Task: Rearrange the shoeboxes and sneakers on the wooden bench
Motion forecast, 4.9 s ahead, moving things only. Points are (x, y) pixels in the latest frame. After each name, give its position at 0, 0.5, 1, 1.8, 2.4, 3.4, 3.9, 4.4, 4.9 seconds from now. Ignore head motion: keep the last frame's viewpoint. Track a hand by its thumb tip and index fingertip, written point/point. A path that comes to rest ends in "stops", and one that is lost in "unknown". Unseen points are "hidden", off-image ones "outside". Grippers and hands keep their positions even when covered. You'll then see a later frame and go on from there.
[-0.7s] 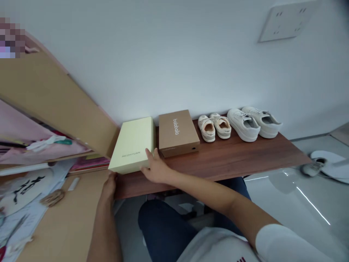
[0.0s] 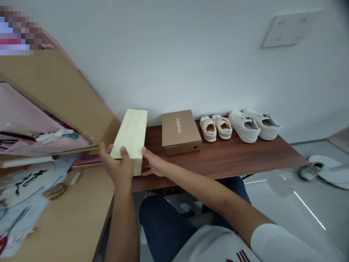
pale green shoebox: (131, 138) (140, 139) stops
small cream sneaker: (222, 127) (222, 127) (222, 127) (222, 127) (226, 121) (225, 125) stops
large white sneaker: (244, 127) (244, 127) (244, 127) (244, 127) (244, 127) (252, 120) (248, 124) stops
large white sneaker: (263, 124) (263, 124) (263, 124) (263, 124) (263, 124) (271, 117) (267, 118) (267, 122) (267, 122)
left hand: (123, 149)/(101, 143) (158, 150)/(147, 138) (169, 148)/(164, 146) (199, 143)/(192, 131) (213, 127)/(210, 128) (250, 127)/(249, 130) (251, 144)/(239, 137) (172, 184)/(164, 178) (177, 143)/(167, 137)
right hand: (141, 149)/(138, 150) (158, 158)/(157, 160) (195, 137)/(193, 131) (207, 138)/(203, 134) (231, 126)/(232, 126) (283, 123)/(280, 126) (279, 125)/(276, 123) (287, 128)/(289, 127) (188, 145)/(190, 134)

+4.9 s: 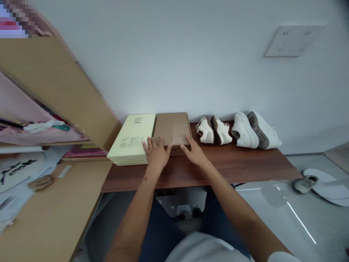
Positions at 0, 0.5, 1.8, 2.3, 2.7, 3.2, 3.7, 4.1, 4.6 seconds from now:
brown cardboard shoebox: (172, 132) (180, 133) stops
left hand: (171, 144)/(161, 137) (174, 151)/(161, 139) (103, 150)/(119, 147) (98, 148)/(108, 147) (97, 142)/(98, 143) (95, 142)/(110, 139) (126, 152)/(127, 151) (110, 147)/(114, 146) (102, 144)/(103, 140)
right hand: (181, 147)/(185, 135) (195, 145)/(200, 132) unknown

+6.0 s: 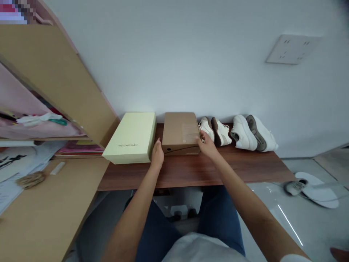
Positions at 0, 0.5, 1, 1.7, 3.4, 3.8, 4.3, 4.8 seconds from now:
brown cardboard shoebox: (181, 133) (177, 129) (174, 128) (182, 127) hidden (174, 132) stops
small cream sneaker: (221, 132) (221, 132) (221, 132) (221, 132) (221, 132) (221, 132) (221, 131) (226, 127)
left hand: (159, 142)/(162, 139) (160, 134)/(157, 132) (169, 132)/(161, 126) (166, 145)/(168, 145) unknown
right hand: (196, 137)/(198, 130) (196, 140)/(195, 134) (192, 135)/(185, 133) (190, 135)/(186, 123) (196, 152)/(199, 136) (228, 143)/(230, 133) (219, 144)/(223, 137) (227, 141)/(226, 133)

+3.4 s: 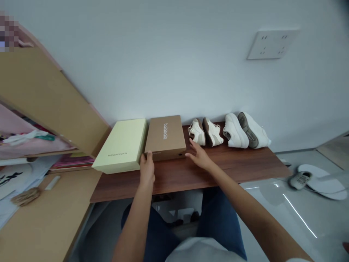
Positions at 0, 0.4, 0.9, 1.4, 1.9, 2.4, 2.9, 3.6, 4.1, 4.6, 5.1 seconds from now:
large white sneaker: (254, 131) (254, 131) (254, 131) (254, 131) (254, 131) (254, 131) (254, 131) (253, 129) (254, 129) (250, 129) (247, 130)
right hand: (186, 155)/(189, 139) (218, 143)/(221, 132) (211, 144)/(216, 136) (218, 140)/(217, 132) (214, 141)/(211, 135) (212, 142)/(209, 137) (241, 127)/(240, 123) (260, 142)/(261, 137) (256, 143)/(257, 136) (259, 146)/(257, 138) (255, 146)/(252, 137)

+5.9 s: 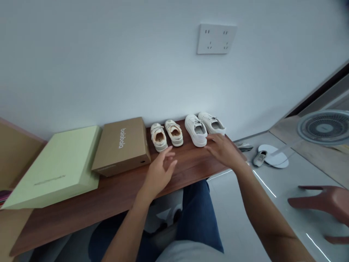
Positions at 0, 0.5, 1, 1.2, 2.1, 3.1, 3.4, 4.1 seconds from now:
pale green shoebox: (59, 167) (59, 167) (62, 165) (48, 166) (58, 169) stops
left hand: (175, 162)/(173, 148) (56, 231)/(38, 226) outside/(23, 197) (21, 192)/outside (103, 173)/(97, 167) (139, 170)/(150, 155) (167, 152)/(162, 138) (168, 146)/(157, 138)
right hand: (206, 148)/(205, 139) (139, 221)/(133, 214) unknown

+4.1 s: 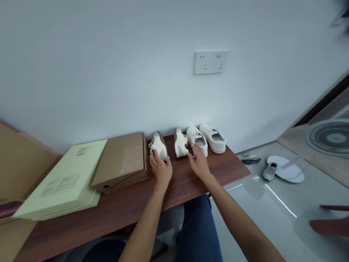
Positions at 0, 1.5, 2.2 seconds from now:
left hand: (169, 158)/(158, 150) (96, 216)/(84, 207) outside
right hand: (191, 153)/(193, 145) (199, 154)/(205, 142) (149, 161)/(147, 148)

